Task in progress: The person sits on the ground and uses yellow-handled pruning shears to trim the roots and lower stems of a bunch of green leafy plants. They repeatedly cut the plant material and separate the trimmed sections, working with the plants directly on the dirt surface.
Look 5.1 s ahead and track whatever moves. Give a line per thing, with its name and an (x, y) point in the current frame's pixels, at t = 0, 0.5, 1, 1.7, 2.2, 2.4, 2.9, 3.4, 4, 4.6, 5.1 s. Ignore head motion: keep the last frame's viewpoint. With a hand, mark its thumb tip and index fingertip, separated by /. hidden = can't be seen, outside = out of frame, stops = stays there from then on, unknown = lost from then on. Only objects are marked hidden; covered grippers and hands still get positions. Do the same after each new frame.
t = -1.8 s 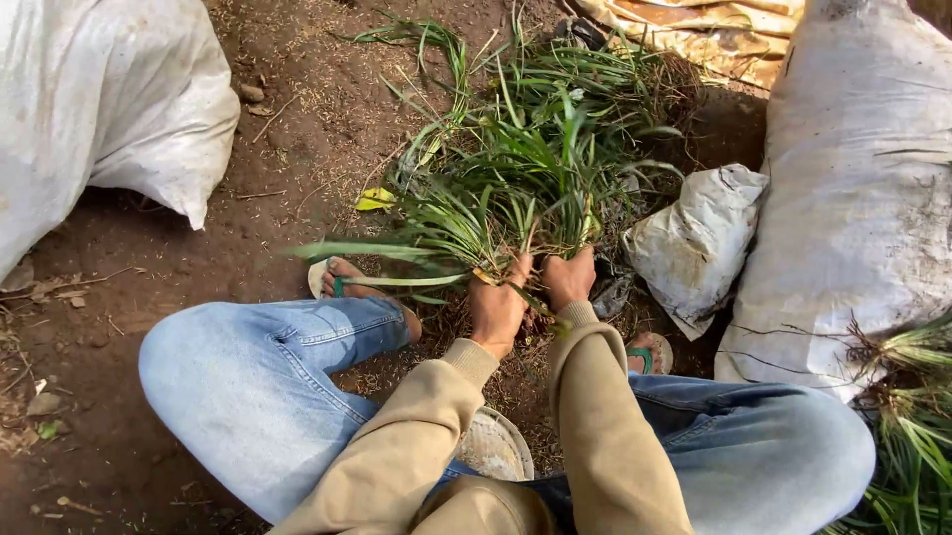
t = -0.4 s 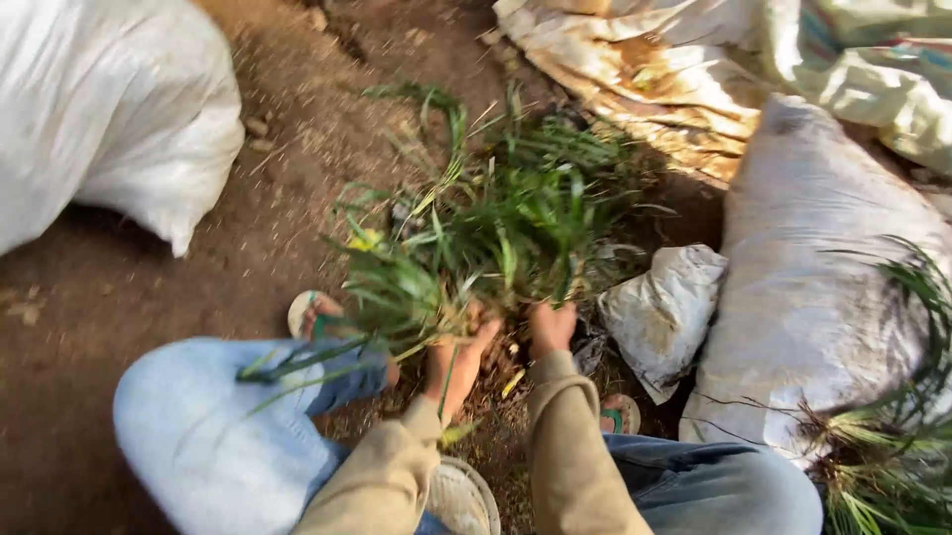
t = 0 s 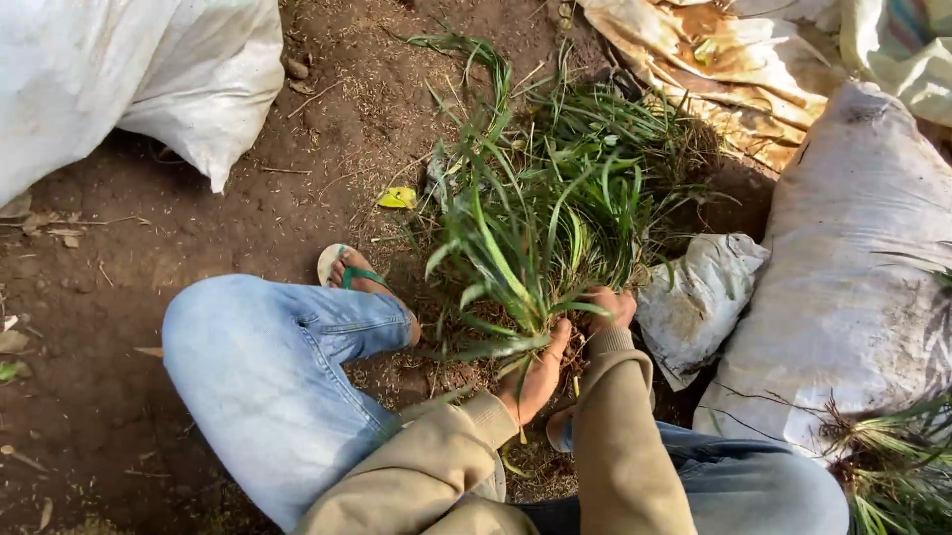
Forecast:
yellow-handled pruning shears: (557, 349) (557, 349) (557, 349) (557, 349) (557, 349) (557, 349) (568, 316) (671, 295) outside (569, 400) (653, 368)
green leafy plant clump with roots: (513, 282) (431, 286) (447, 257) (473, 257) (415, 228) (409, 235) (446, 238) (454, 225) (478, 201) (404, 194) (392, 214)
green leafy plant clump with dense root ball: (602, 230) (651, 239) (545, 237) (534, 228) stops
left hand: (565, 316)/(571, 322) (495, 303)/(499, 310) (496, 293)/(463, 280) (530, 287)/(511, 284) (476, 243)/(466, 249) (460, 258)/(449, 269) (478, 286)/(471, 282) (491, 249)/(475, 259) (504, 252)/(493, 235) (469, 248)/(436, 281) (479, 267)/(461, 235)
right hand: (603, 285)/(627, 290) (636, 294)/(672, 291) (547, 320)/(564, 315) (534, 294)/(530, 267) (572, 260)/(564, 248) (599, 336)/(597, 341) (555, 367)/(561, 367) (634, 296)/(615, 324) (764, 332)/(676, 295) (530, 395)/(514, 350) (556, 378)/(533, 325)

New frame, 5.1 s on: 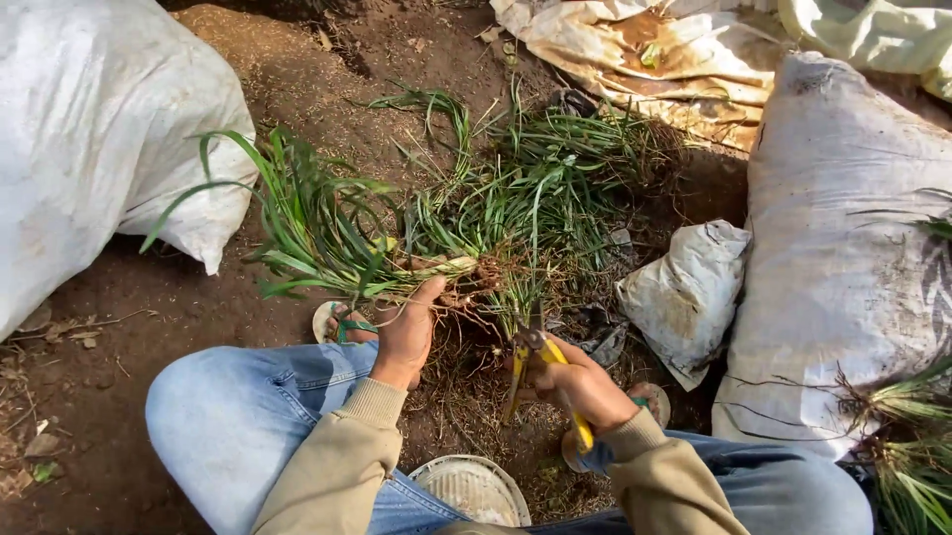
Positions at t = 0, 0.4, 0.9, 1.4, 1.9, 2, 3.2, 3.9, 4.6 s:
yellow-handled pruning shears: (537, 360) (538, 365) (538, 360) (534, 358) (540, 355) (540, 357) (520, 350) (555, 353) (503, 359)
green leafy plant clump with roots: (357, 253) (383, 256) (401, 267) (400, 266) (380, 253) (380, 244) (399, 263) (383, 251) (397, 264)
left hand: (449, 288)/(427, 261) (465, 310)/(464, 280) (473, 302)/(479, 286) (467, 291)/(471, 277) (449, 272)/(436, 306) (445, 267)/(430, 304) (453, 289)/(445, 311) (441, 276)/(424, 296) (462, 286)/(455, 317)
right hand: (535, 385)/(511, 336) (526, 384)/(514, 339) (510, 380)/(516, 339) (508, 382)/(520, 340) (536, 379)/(531, 332) (541, 379)/(541, 329) (527, 363)/(531, 319) (546, 369)/(539, 331) (513, 377)/(512, 336)

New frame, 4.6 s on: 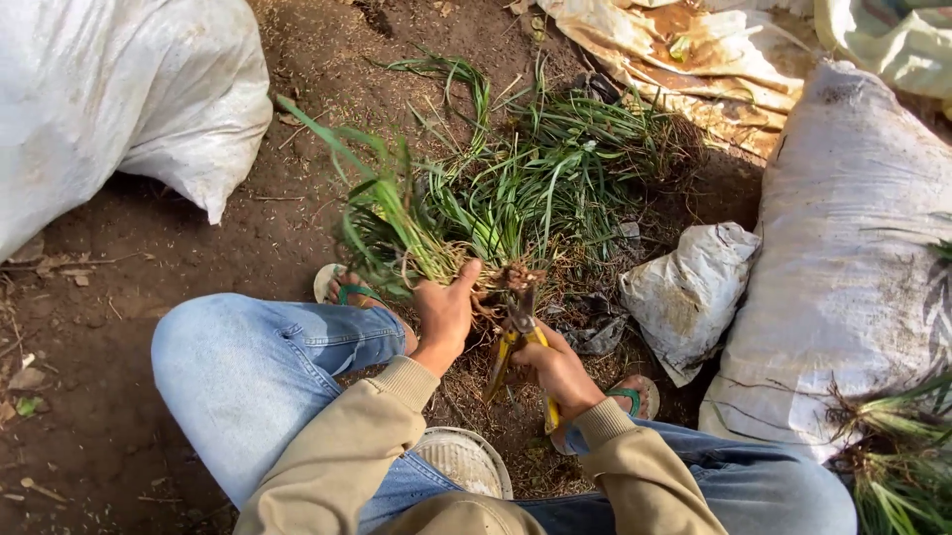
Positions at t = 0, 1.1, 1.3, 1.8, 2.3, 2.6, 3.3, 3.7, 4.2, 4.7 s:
yellow-handled pruning shears: (521, 339) (532, 327) (534, 324) (542, 335) (560, 328) (573, 332) (586, 320) (656, 317) (665, 315) (559, 326)
green leafy plant clump with roots: (409, 238) (418, 223) (426, 233) (462, 238) (408, 228) (400, 223) (514, 260) (506, 258) (493, 257) (524, 268)
left hand: (473, 265)/(463, 297) (467, 258)/(461, 294) (475, 265)/(469, 303) (505, 283)/(496, 329) (456, 264)/(446, 265) (457, 265)/(440, 259) (520, 290)/(525, 292) (485, 289)/(483, 261) (488, 292)/(487, 269) (526, 315)/(505, 304)
right hand: (517, 361)/(517, 320) (535, 347)/(540, 317) (535, 342)/(546, 319) (537, 344)/(551, 330) (548, 345)/(556, 308) (560, 344)/(561, 310) (550, 330)/(558, 311) (620, 307)/(636, 294) (622, 299)/(673, 284) (514, 324)/(548, 293)

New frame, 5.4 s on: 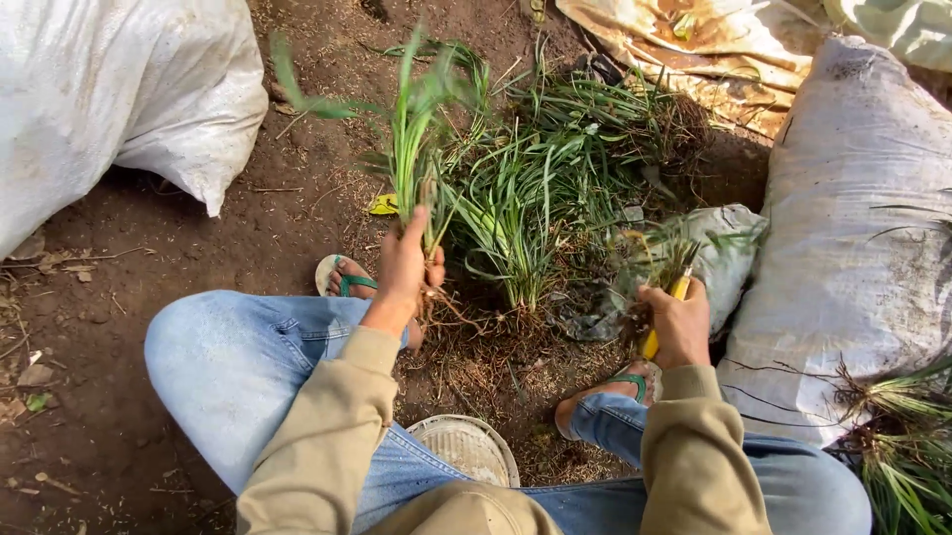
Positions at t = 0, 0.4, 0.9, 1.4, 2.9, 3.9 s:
yellow-handled pruning shears: (674, 294) (620, 292) (630, 290) (686, 303) (545, 319) hidden
green leafy plant clump with roots: (414, 178) (492, 231) (490, 232) (461, 219) (519, 220) (921, 470)
left hand: (426, 212)/(430, 229) (506, 297)/(506, 273) (505, 284)/(502, 286) (491, 274)/(489, 260) (536, 280)/(509, 262) (495, 336)/(483, 312)
right hand: (643, 281)/(672, 281) (581, 284)/(600, 257) (594, 281)/(612, 252) (667, 280)/(683, 267) (507, 323)/(526, 289) (853, 494)/(837, 496)

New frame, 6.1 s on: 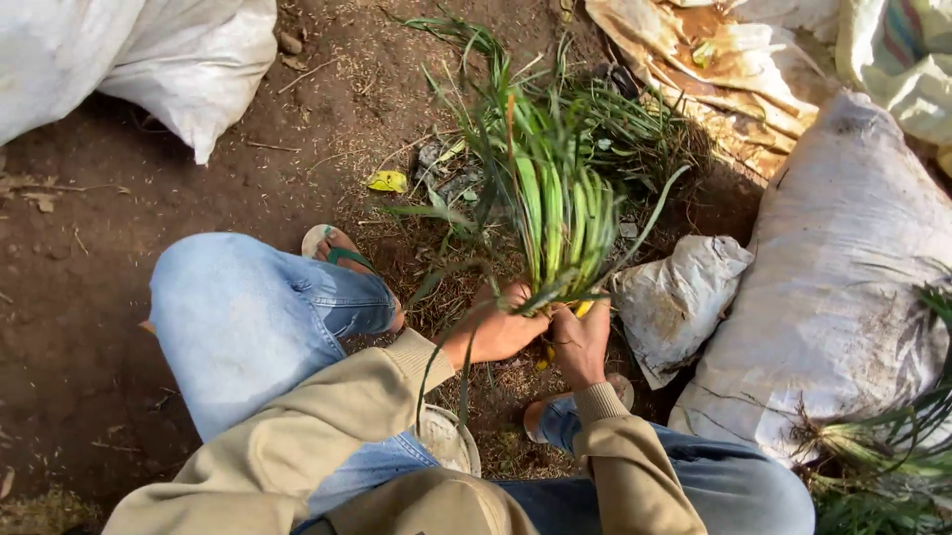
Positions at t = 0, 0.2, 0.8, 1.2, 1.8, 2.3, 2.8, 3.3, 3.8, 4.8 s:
yellow-handled pruning shears: (574, 317) (574, 317) (601, 298) (587, 300) (591, 286) (629, 305) (628, 319) (622, 354) (554, 360) (558, 356)
green leafy plant clump with dense root ball: (553, 223) (554, 220) (550, 222) (537, 233) (565, 202) (589, 238) (526, 232) (535, 194) (529, 212) (526, 213)
left hand: (516, 301)/(532, 299) (550, 295)/(543, 300) (571, 272)/(560, 284) (552, 278)/(549, 294) (531, 253)/(507, 261) (535, 303)/(561, 293) (529, 249)/(538, 230) (536, 234)/(544, 233) (519, 284)/(511, 282) (519, 263)/(511, 267)
right hand: (556, 309)/(577, 293) (577, 291)/(574, 292) (579, 294)/(594, 288) (570, 294)/(586, 290) (570, 280)/(619, 255) (597, 303)/(636, 281) (617, 322)/(624, 286) (610, 382)/(607, 314) (541, 364)/(553, 334) (538, 357)/(546, 330)

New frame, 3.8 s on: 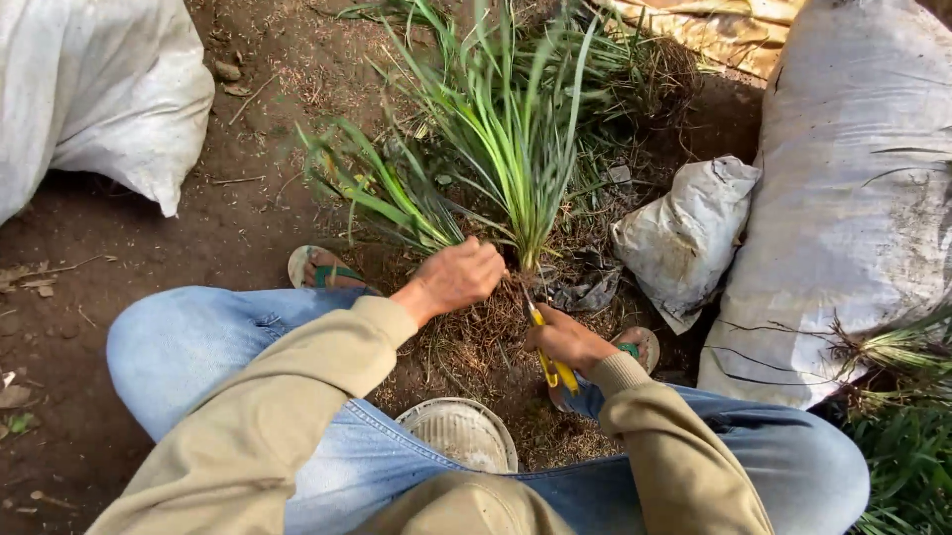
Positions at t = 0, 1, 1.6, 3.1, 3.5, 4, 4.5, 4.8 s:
yellow-handled pruning shears: (543, 336) (545, 332) (546, 333) (545, 337) (543, 353) (539, 335) (541, 297) (562, 282)
green leafy plant clump with dense root ball: (491, 186) (485, 188) (511, 207) (499, 201) (507, 216) (490, 189) (487, 183) (481, 189)
left hand: (494, 264)/(486, 264) (487, 243)/(481, 249) (504, 264)/(497, 269) (499, 268)/(486, 273) (501, 293)/(490, 297) (473, 234)/(474, 241) (462, 218)/(477, 211) (466, 221)/(469, 211)
right hand: (525, 345)/(540, 307) (519, 339)/(532, 305) (533, 320)/(528, 309) (519, 328)/(526, 305) (517, 329)/(520, 328) (524, 336)/(521, 312) (528, 305)/(527, 272) (557, 297)/(544, 272)

